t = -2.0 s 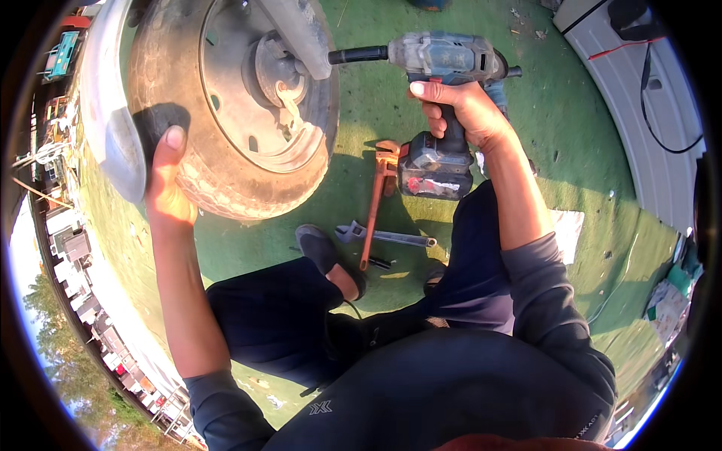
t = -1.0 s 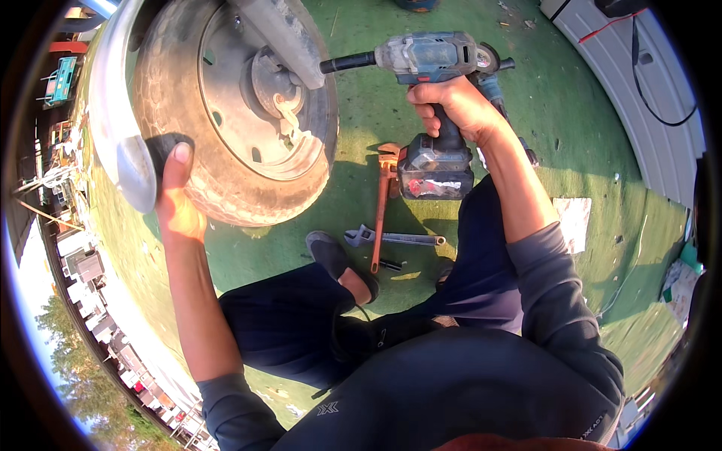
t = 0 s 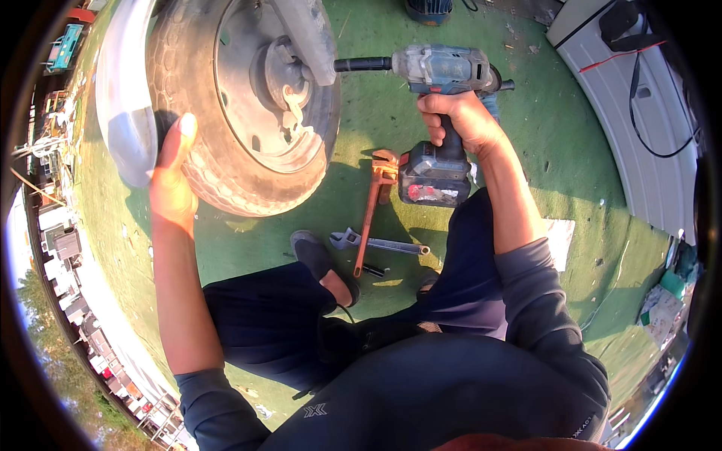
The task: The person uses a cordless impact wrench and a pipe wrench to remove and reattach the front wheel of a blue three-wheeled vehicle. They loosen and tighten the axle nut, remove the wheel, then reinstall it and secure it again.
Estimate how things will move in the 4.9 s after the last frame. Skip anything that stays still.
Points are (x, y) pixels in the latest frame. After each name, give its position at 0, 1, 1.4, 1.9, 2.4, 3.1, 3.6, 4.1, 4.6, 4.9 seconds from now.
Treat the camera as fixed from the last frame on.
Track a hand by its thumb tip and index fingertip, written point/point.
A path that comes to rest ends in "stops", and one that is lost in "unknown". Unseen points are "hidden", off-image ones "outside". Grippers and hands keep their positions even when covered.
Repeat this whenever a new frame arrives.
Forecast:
cordless impact wrench: (447, 106) (443, 103) (439, 103) (437, 108) (437, 110) (439, 124) (473, 133) (545, 132) (550, 154) (541, 174)
front wheel with tire: (248, 90) (250, 109) (244, 110) (243, 114) (244, 113) (251, 104) (246, 114) (257, 113) (271, 113) (276, 113)
left hand: (188, 119)/(192, 104) (193, 124)/(195, 94) (190, 126)/(175, 86) (190, 123)/(176, 85) (196, 118)/(186, 84) (191, 108)/(186, 78) (185, 114)/(179, 82) (214, 100)/(190, 69) (245, 108)/(213, 68) (257, 108)/(225, 66)
right hand: (423, 104)/(430, 104) (427, 103)/(433, 101) (426, 102)/(433, 100) (425, 105)/(430, 104) (425, 102)/(419, 106) (427, 115)/(420, 109) (465, 113)/(463, 112) (535, 130)/(541, 124) (548, 163)/(555, 157) (526, 128)/(534, 120)

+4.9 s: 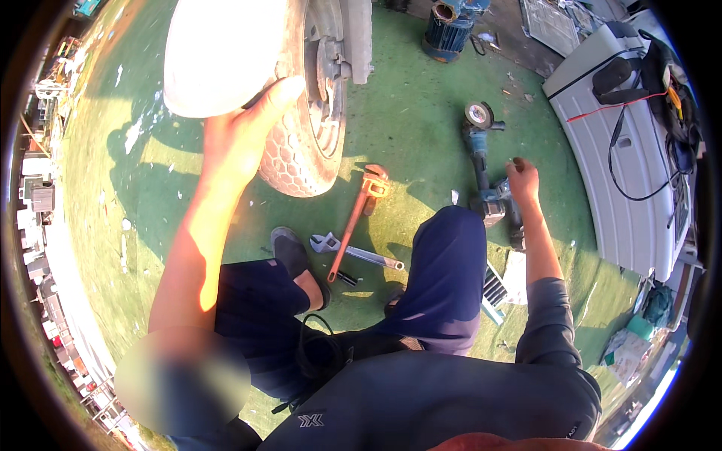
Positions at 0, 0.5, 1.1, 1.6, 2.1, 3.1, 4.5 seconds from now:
orange pipe wrench: (355, 213) (355, 213) (355, 213) (355, 213) (355, 213) (355, 213) (386, 221)
front wheel with tire: (302, 101) (317, 113) (319, 100) (345, 93) (350, 83) (343, 71) (343, 71)
left hand: (299, 87)/(274, 47) (345, 100)/(315, 54) (350, 107)/(317, 58) (382, 109)/(349, 62) (293, 90)/(287, 79) (251, 243)/(244, 220) (247, 340)/(230, 313)
right hand: (507, 164)/(515, 159) (367, 207)/(375, 202) (369, 184)/(372, 186) (366, 185)/(372, 177) (359, 175)/(365, 162) (434, 220)/(433, 215) (381, 221)/(391, 222)

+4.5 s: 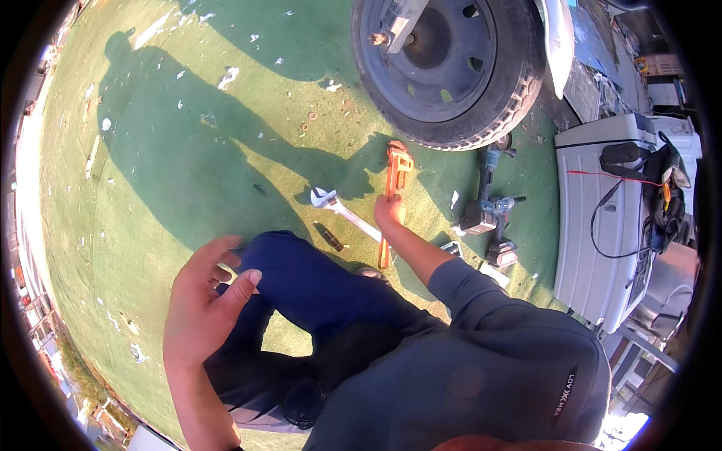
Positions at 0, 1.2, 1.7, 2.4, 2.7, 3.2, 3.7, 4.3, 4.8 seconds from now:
orange pipe wrench: (391, 197) (374, 31) (208, 37) (162, 69) (357, 41) (354, 44) (221, 49) (343, 48) (273, 68)
left hand: (253, 277)/(237, 241) (319, 338)/(302, 320) (309, 332)/(309, 312) (324, 337)/(324, 313) (332, 330)/(326, 309) (340, 327)/(340, 307) (327, 327)/(328, 306) (340, 327)/(330, 305) (337, 321)/(325, 297)
right hand: (381, 197)/(388, 200) (413, 23)/(444, 20) (187, 66)/(221, 29) (229, 47)/(250, 16) (405, 34)/(432, 23) (419, 38)/(436, 21) (275, 53)/(302, 16) (401, 44)/(426, 28) (349, 61)/(373, 36)

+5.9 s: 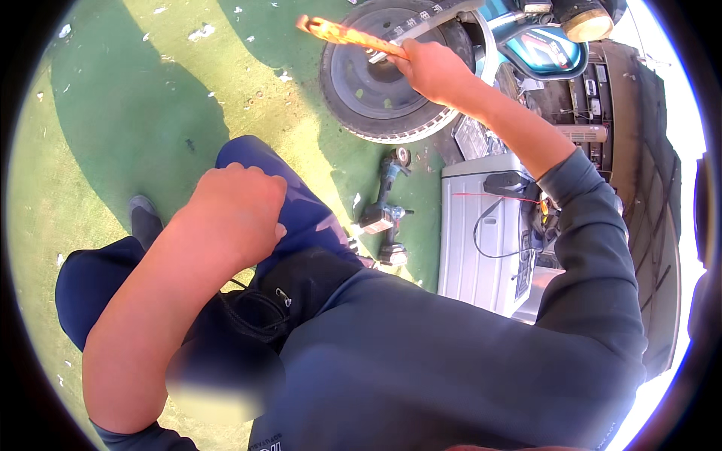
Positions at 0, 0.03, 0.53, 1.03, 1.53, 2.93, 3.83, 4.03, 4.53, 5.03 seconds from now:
orange pipe wrench: (364, 41) (395, 62) (351, 206) (351, 213) (354, 213) (372, 210) (374, 213) (375, 212) stops
front wheel with tire: (395, 70) (395, 70) (395, 70) (395, 70) (387, 75) (362, 53) (387, 66) (383, 64) (377, 64) (370, 58)
left hand: (275, 233)/(260, 205) (279, 233)/(266, 204) (287, 144)/(281, 114) (429, 125)/(415, 80) (407, 114)/(396, 71) (390, 73)/(366, 34) (400, 93)/(379, 58) (400, 92)/(380, 56) (400, 90)/(379, 57) (401, 87)/(376, 50)
right hand: (400, 62)/(412, 61) (415, 81)/(428, 83) (360, 227)/(360, 228) (358, 232)/(351, 226) (358, 227)/(351, 225) (391, 224)/(383, 222) (387, 227)/(382, 220) (387, 227)/(384, 219) (389, 219)/(385, 217) (389, 220)/(385, 218)

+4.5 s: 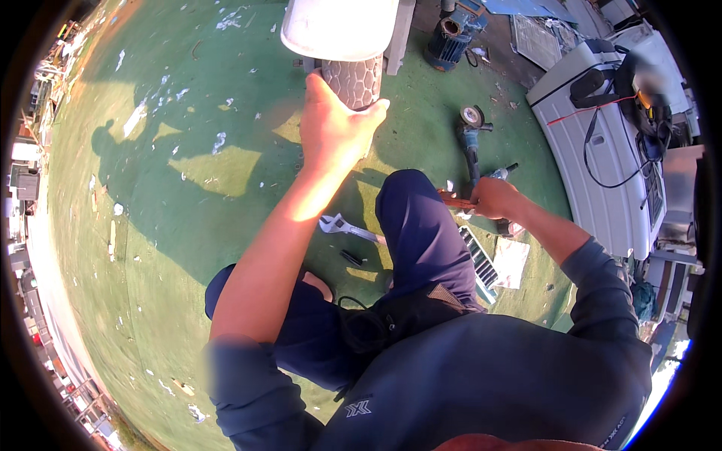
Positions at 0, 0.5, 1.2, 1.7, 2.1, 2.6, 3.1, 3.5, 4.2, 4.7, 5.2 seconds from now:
front wheel with tire: (351, 81) (347, 80) (346, 81) (342, 74) (345, 67) (334, 71) (330, 71) (333, 75) (344, 79) (328, 75) (320, 56)
left hand: (382, 104)/(334, 88) (379, 101)/(326, 83) (373, 102)/(321, 77) (348, 100)/(308, 72) (349, 100)/(309, 74) (358, 102)/(310, 74) (348, 102)/(307, 79) (343, 102)/(302, 74) (376, 107)/(323, 81) (337, 104)/(291, 81) (271, 85)/(235, 75)

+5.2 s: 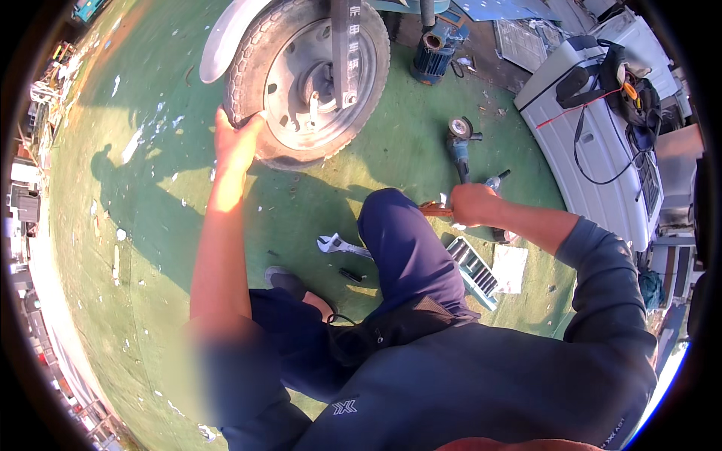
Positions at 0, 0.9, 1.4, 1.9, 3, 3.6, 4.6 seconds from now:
orange pipe wrench: (442, 211) (447, 210) (453, 211) (453, 210) (453, 217) (421, 256) (419, 235)
left hand: (262, 113)/(228, 103) (315, 121)/(312, 120) (259, 104)/(236, 98) (242, 102)/(207, 99) (238, 104)/(218, 100) (230, 99)/(217, 98) (231, 104)/(207, 112)
right hand: (464, 214)/(464, 213) (468, 216)/(467, 213) (472, 220)/(468, 219) (473, 221)/(470, 219) (473, 228)/(470, 226) (429, 291)/(431, 286) (430, 265)/(433, 260)

